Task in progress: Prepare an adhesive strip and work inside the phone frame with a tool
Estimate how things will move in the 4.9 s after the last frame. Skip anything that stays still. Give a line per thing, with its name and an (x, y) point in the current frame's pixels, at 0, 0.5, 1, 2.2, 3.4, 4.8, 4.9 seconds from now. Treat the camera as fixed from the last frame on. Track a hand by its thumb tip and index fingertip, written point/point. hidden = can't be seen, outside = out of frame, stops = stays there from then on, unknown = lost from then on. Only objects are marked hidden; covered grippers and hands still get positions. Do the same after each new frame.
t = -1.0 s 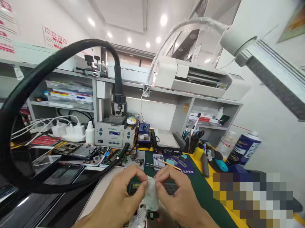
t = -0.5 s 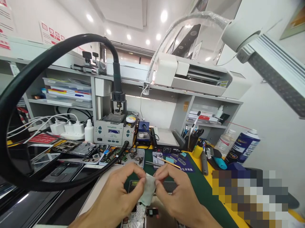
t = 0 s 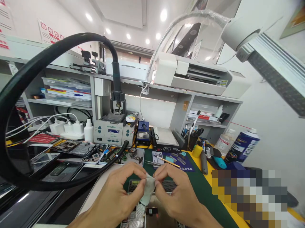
white cloth strip with green mark: (148, 191) (147, 192) (147, 191) (150, 191) (142, 182) (149, 182) (149, 181)
right hand: (158, 182)/(159, 188) (158, 184)/(159, 188) (158, 180)/(158, 185) (153, 173)/(158, 174) (143, 187)/(146, 187) (149, 176)/(148, 173) (149, 176)/(148, 172)

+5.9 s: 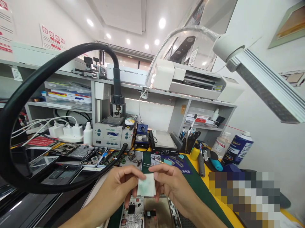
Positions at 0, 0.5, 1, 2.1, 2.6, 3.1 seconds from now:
white cloth strip with green mark: (146, 186) (147, 186) (147, 186) (147, 182) stops
left hand: (145, 177)/(145, 183) (143, 178)/(147, 184) (142, 178)/(149, 183) (145, 179)/(146, 183) (150, 178)/(146, 184) (153, 183)/(147, 189)
right hand: (152, 175)/(148, 173) (150, 173)/(147, 180) (147, 178)/(146, 184) (154, 179)/(147, 178) (151, 175)/(147, 177) (145, 179)/(144, 188)

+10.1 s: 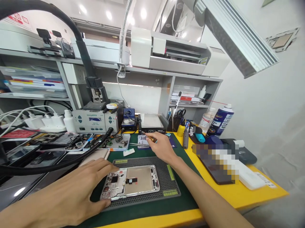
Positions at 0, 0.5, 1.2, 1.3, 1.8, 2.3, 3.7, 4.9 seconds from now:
silver phone frame: (131, 181) (131, 174) (132, 167) (132, 167) (133, 170) stops
left hand: (106, 195)/(119, 172) (107, 181)/(115, 167) (119, 170)/(123, 164) (118, 171)/(122, 164) (115, 178)/(121, 170) (116, 176)/(121, 168) (117, 176)/(122, 171) (117, 175)/(121, 171)

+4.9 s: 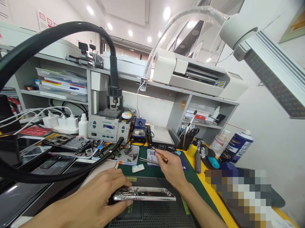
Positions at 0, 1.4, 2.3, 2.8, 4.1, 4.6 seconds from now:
thin wooden-handled tool: (162, 156) (154, 161) (151, 164) stops
metal tweezers: (150, 161) (150, 161) (152, 161) (155, 158) (158, 158) (159, 157)
right hand: (158, 155)/(153, 151) (150, 166)/(146, 161) (157, 163)/(155, 160) (160, 161)/(158, 162) (167, 160)/(160, 157) (170, 161)/(163, 158)

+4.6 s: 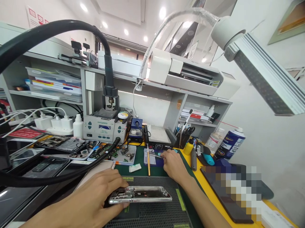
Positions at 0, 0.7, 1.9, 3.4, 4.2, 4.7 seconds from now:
thin wooden-handled tool: (148, 163) (148, 163) (148, 163) (154, 153) (157, 151) (164, 148)
metal tweezers: (156, 156) (156, 156) hidden (148, 154) stops
left hand: (123, 201)/(127, 197) (121, 201)/(127, 196) (121, 203)/(125, 200) stops
right hand: (166, 159)/(160, 157) (167, 160)/(161, 159) (156, 162)/(148, 154) (151, 153)/(149, 155) (156, 152)/(154, 152) (163, 150)/(161, 150)

